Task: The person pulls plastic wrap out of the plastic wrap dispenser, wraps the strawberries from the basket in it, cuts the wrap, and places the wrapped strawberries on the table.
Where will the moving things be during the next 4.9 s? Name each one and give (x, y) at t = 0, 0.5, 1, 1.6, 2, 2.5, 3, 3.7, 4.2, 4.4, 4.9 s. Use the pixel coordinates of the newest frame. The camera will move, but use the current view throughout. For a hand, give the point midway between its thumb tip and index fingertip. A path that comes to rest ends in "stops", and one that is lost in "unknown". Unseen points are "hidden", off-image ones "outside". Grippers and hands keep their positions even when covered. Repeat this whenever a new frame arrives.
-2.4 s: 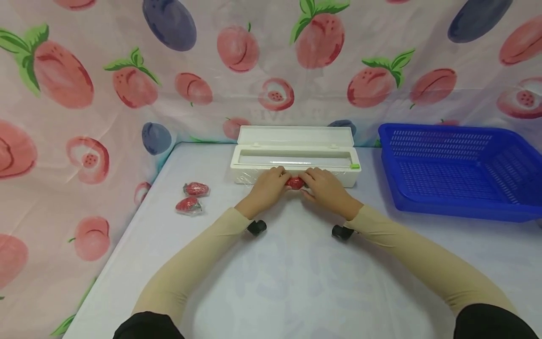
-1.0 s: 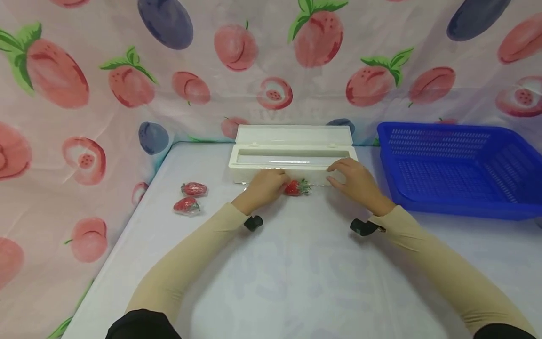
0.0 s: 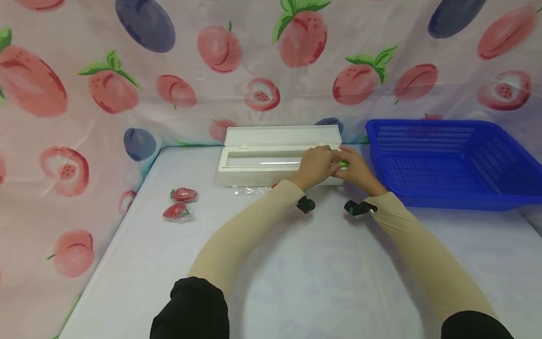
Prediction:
red strawberry with green leaves: (284, 188) (284, 188) (284, 188) (284, 188) (284, 188) (284, 188) (284, 188) (289, 190) (289, 199) stops
clear plastic wrap sheet: (261, 190) (261, 190) (261, 190) (261, 190) (261, 190) (261, 190) (261, 190) (297, 187) (287, 187) stops
green slide cutter: (343, 164) (339, 164) (302, 164) (253, 165) (227, 165) stops
left hand: (338, 164) (336, 163) (303, 163) (254, 165) (227, 166) (216, 168) (267, 185) (290, 187) (290, 198) stops
right hand: (331, 165) (330, 166) (327, 167) (328, 167) (328, 167) (328, 167) (328, 166) (326, 165) (307, 202) (303, 199) (297, 198)

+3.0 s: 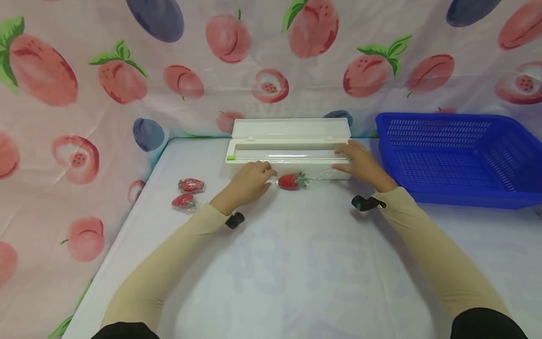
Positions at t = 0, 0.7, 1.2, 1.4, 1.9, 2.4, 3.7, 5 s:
red strawberry with green leaves: (290, 181) (296, 184) (296, 193) (297, 192) (293, 191) (295, 191) (298, 210) (300, 210)
clear plastic wrap sheet: (288, 178) (304, 181) (293, 180) (296, 181) (294, 184) (295, 188) (298, 204) (300, 206)
left hand: (274, 178) (297, 181) (296, 191) (297, 192) (296, 192) (298, 189) (299, 211) (297, 210)
right hand: (336, 161) (334, 159) (314, 196) (311, 193) (304, 192) (306, 192) (309, 210) (306, 209)

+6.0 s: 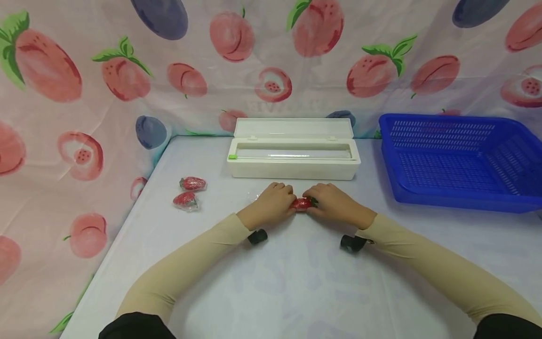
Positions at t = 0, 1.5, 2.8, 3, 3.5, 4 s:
red strawberry with green leaves: (302, 203) (303, 194) (310, 184) (309, 182) stops
clear plastic wrap sheet: (302, 202) (303, 194) (306, 186) stops
left hand: (295, 205) (296, 197) (295, 192) (301, 193) (298, 193) (296, 185)
right hand: (306, 205) (310, 193) (315, 189) (313, 187) (308, 185) (312, 183)

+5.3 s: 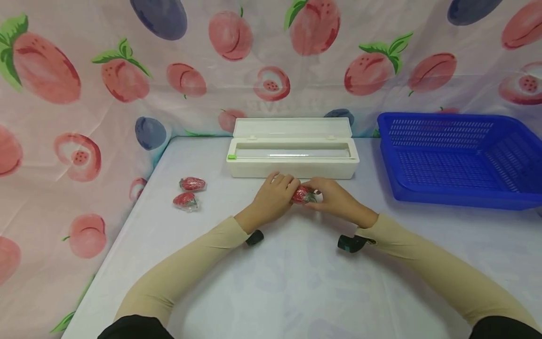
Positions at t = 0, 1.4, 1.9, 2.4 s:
red strawberry with green leaves: (304, 194) (246, 188) (218, 199) hidden
clear plastic wrap sheet: (304, 194) (246, 188) (218, 199) hidden
left hand: (298, 191) (242, 189) (215, 200) unknown
right hand: (304, 197) (256, 190) (234, 201) unknown

